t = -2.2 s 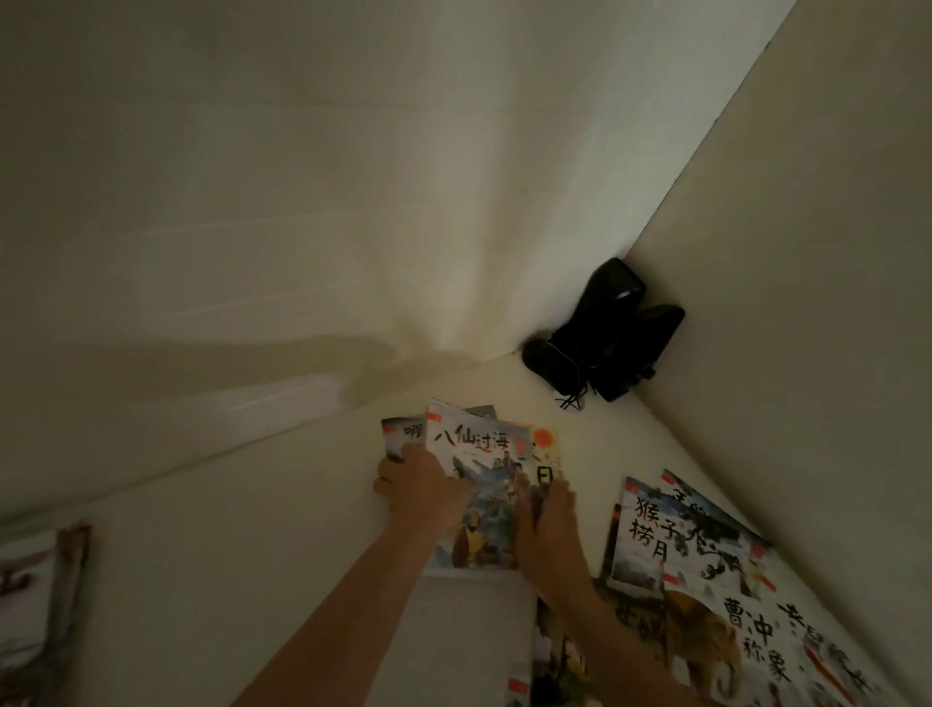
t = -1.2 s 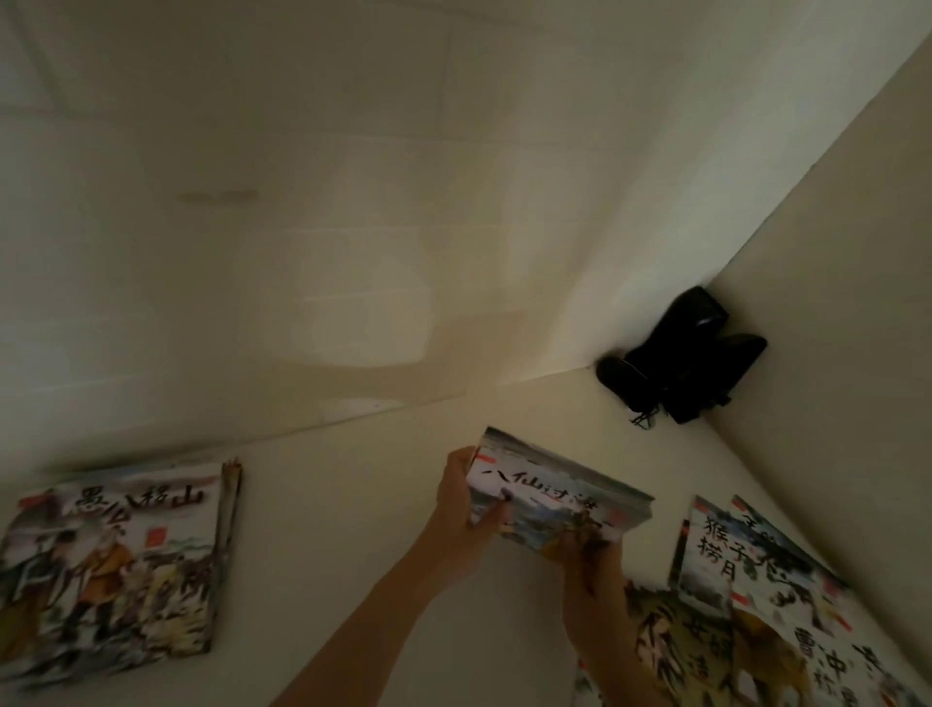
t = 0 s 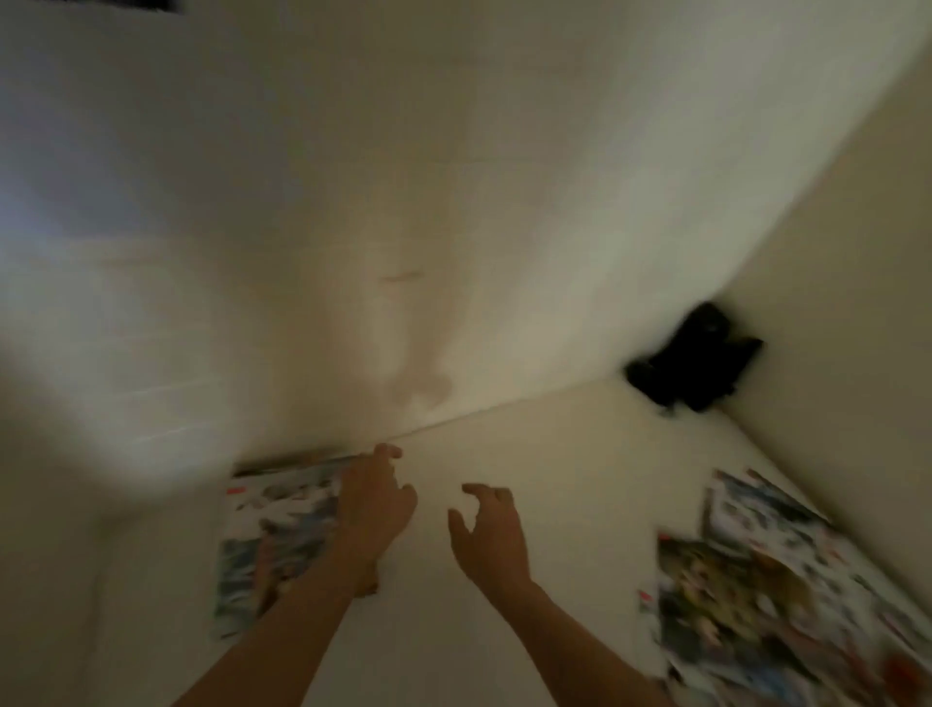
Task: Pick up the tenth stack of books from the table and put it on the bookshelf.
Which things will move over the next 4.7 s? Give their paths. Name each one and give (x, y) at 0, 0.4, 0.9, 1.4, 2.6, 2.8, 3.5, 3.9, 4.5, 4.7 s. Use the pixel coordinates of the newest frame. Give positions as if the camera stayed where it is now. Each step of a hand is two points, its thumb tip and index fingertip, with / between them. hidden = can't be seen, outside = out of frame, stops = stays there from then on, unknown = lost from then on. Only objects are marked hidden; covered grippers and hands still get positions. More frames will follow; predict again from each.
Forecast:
stack of thin folk-tale picture books: (779, 620) (811, 630) (805, 624) (736, 591) (734, 590) (745, 589) (796, 498) (781, 552) (756, 569) (719, 671)
monkey picture book (猴子捞月): (760, 528) (760, 528) (760, 528) (760, 528) (637, 482) (607, 437) (739, 509) hidden hidden hidden
left hand: (407, 483)/(394, 454) (712, 597)/(663, 545) (739, 605)/(682, 548) (716, 571)/(649, 515) (646, 489)/(594, 485) (600, 455)/(596, 451) (727, 501)/(731, 470) (708, 566)/(714, 527) (705, 554)/(683, 538) (674, 642)/(637, 608)
right hand: (451, 506)/(462, 481) (854, 677)/(845, 667) (855, 634)/(895, 627) (732, 597)/(771, 575) (758, 585)/(776, 564) (773, 588)/(792, 574) (793, 530)/(849, 507) (780, 596)/(833, 557) (786, 583)/(805, 560) (748, 672)/(769, 657)

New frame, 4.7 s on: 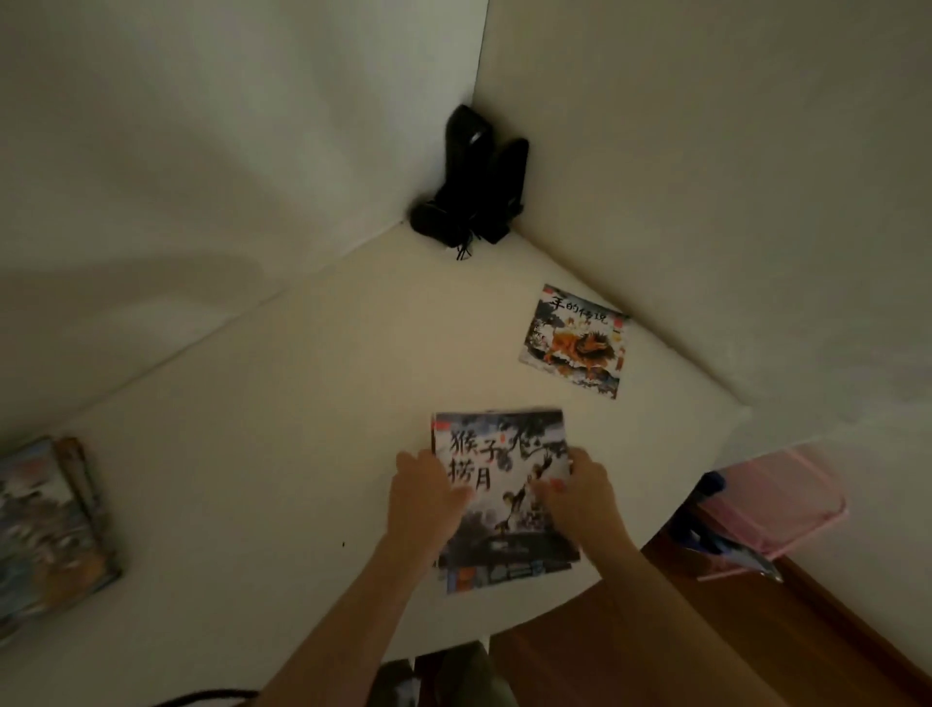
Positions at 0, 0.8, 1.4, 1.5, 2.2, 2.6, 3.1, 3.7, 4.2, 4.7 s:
stack of thin folk-tale picture books: (502, 490) (540, 408) (577, 353) (575, 357) (442, 324) (277, 381) outside outside outside outside
left hand: (469, 479)/(436, 462) (504, 414)/(479, 359) (551, 347)/(544, 328) (542, 345)/(526, 318) (383, 346)/(389, 302) (223, 406)/(200, 379) outside outside outside outside
right hand: (533, 477)/(555, 454) (562, 421)/(588, 400) (597, 358)/(634, 350) (592, 354)/(617, 356) (461, 347)/(490, 308) (322, 376)/(325, 349) (38, 498)/(76, 483) outside/(56, 522) (19, 518)/outside outside

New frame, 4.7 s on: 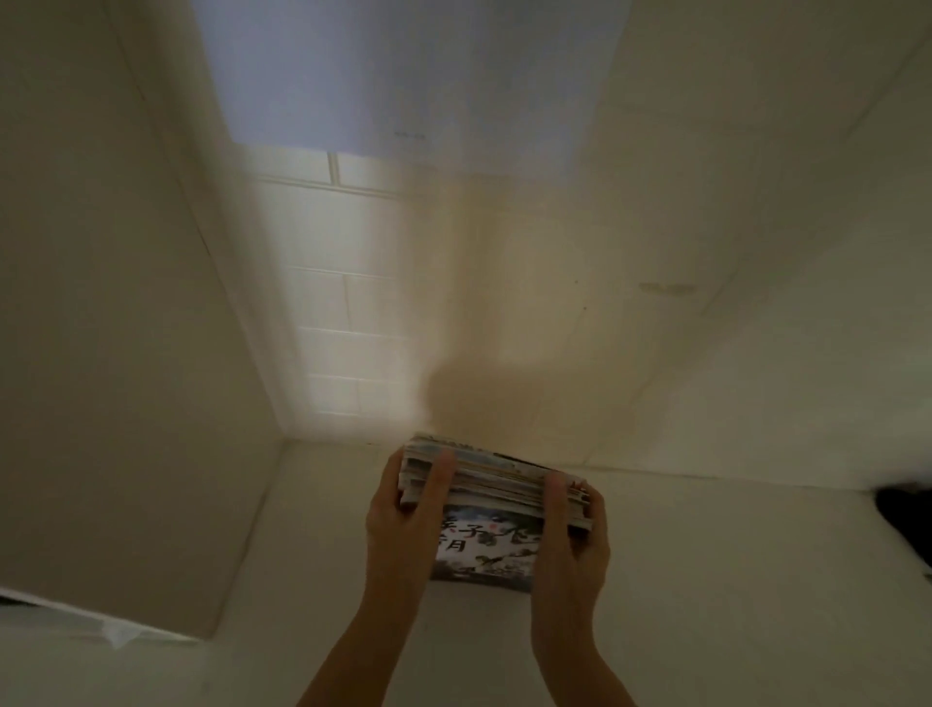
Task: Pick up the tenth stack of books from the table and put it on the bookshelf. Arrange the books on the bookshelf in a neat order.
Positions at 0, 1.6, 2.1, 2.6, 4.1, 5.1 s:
stack of thin folk-tale picture books: (492, 518) (512, 487) outside hidden hidden hidden
left hand: (446, 460)/(445, 446) (481, 506)/(447, 439) unknown
right hand: (553, 478)/(547, 475) (548, 520)/(566, 477) unknown

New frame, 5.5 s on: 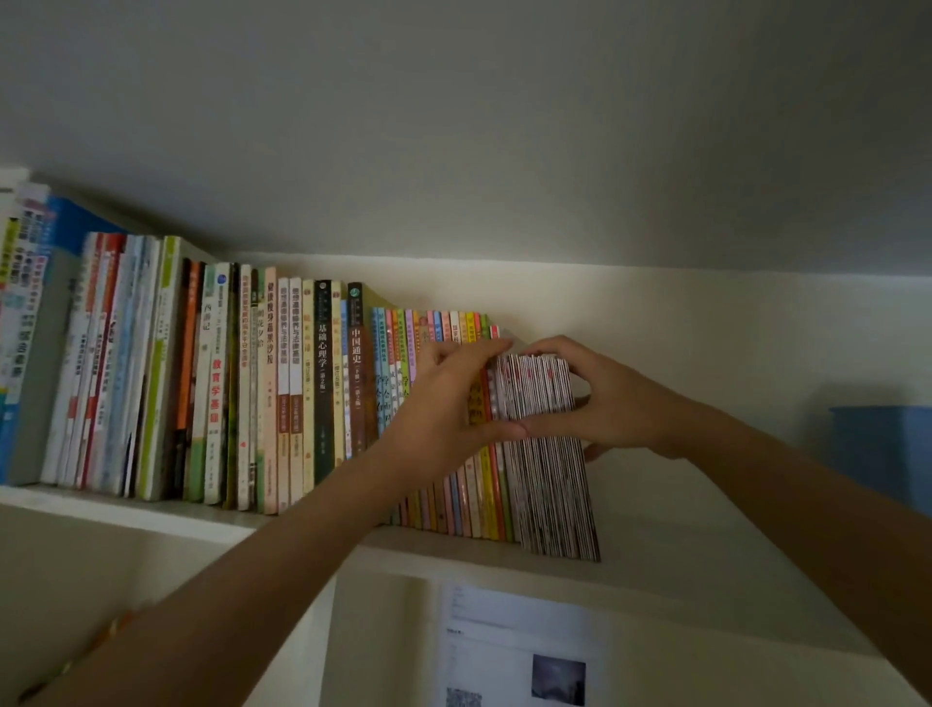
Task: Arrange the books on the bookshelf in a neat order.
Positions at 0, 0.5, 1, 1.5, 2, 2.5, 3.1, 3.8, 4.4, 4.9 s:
stack of thin folk-tale picture books: (550, 455) (552, 456) (566, 455) (568, 459) (567, 466) (580, 519) (567, 451) (560, 459) stops
dark picture book with water jar (司马光砸缸): hidden hidden (521, 446) (508, 461) (393, 400) (604, 384) (620, 457) hidden hidden hidden
left hand: (524, 431)/(511, 330) (527, 425)/(498, 368) (531, 418)/(525, 430) (507, 437)/(499, 431) (320, 396)/(299, 401) (555, 381)/(523, 345) (628, 507)/(596, 426) (584, 441)/(558, 354) (566, 452)/(535, 338) (549, 497)/(517, 373)
right hand: (518, 428)/(517, 360) (523, 420)/(510, 350) (527, 394)/(524, 346) (525, 391)/(523, 343) (532, 353)/(524, 320) (662, 407)/(643, 395) (625, 449)/(623, 509) (578, 502)/(560, 439) (565, 492)/(572, 380) (542, 471)/(551, 349)

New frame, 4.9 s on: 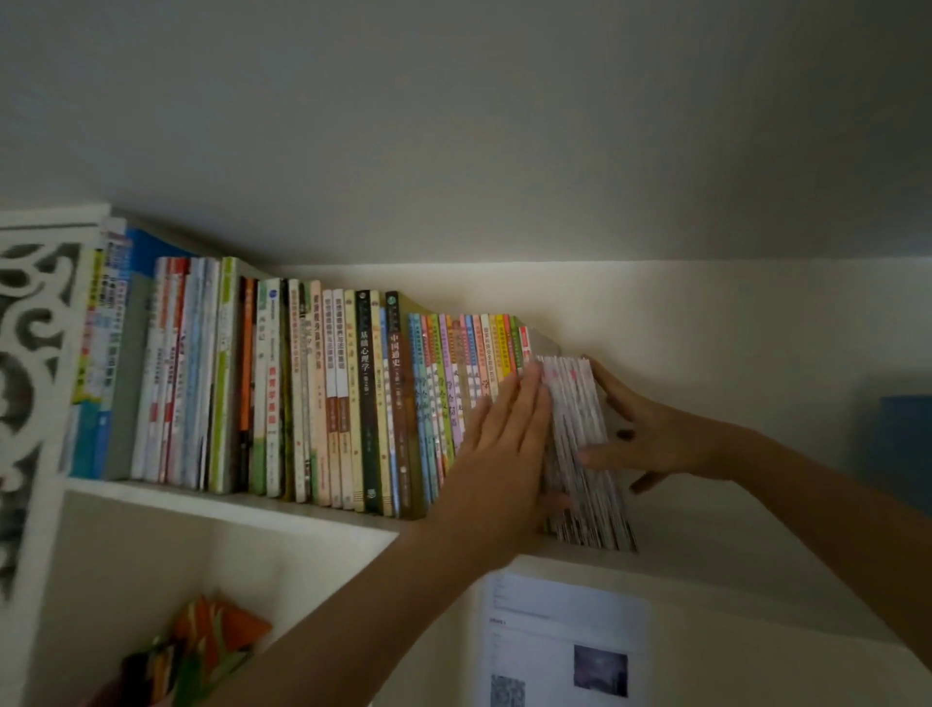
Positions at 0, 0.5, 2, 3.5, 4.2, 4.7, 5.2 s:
blue idiom storybook (成语故事): (389, 411) (389, 411) (380, 410) (375, 383) (401, 411) (410, 418) (410, 418)
left hand: (580, 489)/(545, 371) (466, 460)/(463, 398) (391, 344)/(355, 311) (372, 364)/(364, 338) (410, 397)/(384, 348) (420, 443)/(381, 359) (412, 438)/(379, 360)
right hand: (572, 464)/(579, 347) (542, 372)/(542, 306) (395, 362)/(405, 284) (421, 389)/(419, 316) (401, 371)/(399, 322) (394, 378)/(408, 317) (396, 376)/(405, 317)

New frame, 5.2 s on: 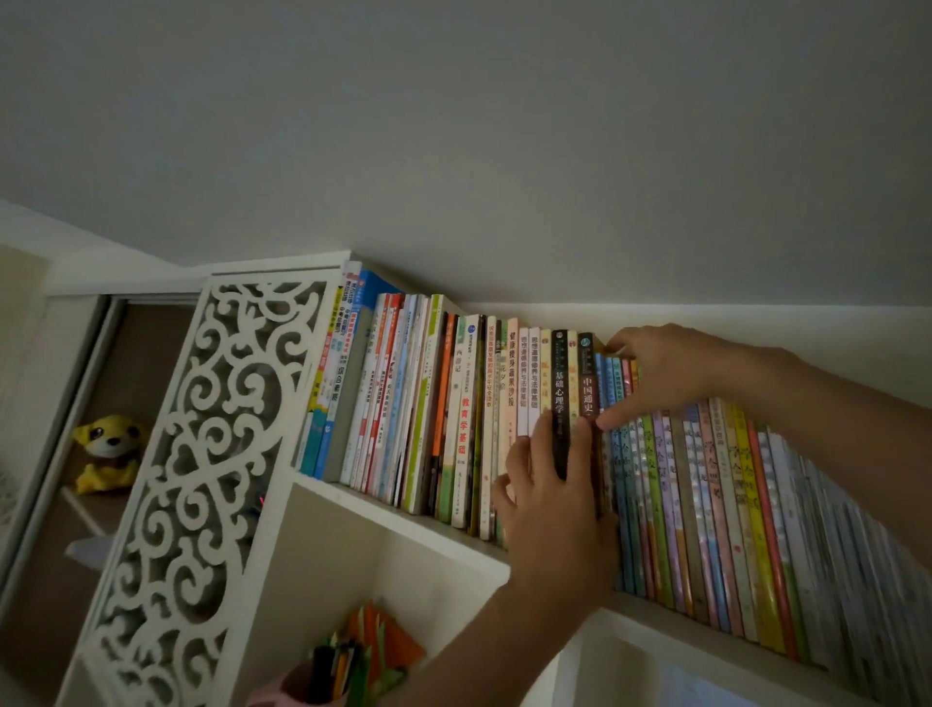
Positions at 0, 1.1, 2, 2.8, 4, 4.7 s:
left hand: (610, 496)/(580, 404) (489, 441)/(485, 362) (471, 460)/(453, 369) (432, 440)/(429, 373) (428, 325)/(418, 275) (412, 337)/(405, 297)
right hand: (594, 424)/(600, 360) (497, 378)/(504, 332) (464, 351)/(475, 324) (440, 342)/(446, 314) (421, 340)/(429, 307) (410, 346)/(432, 296)

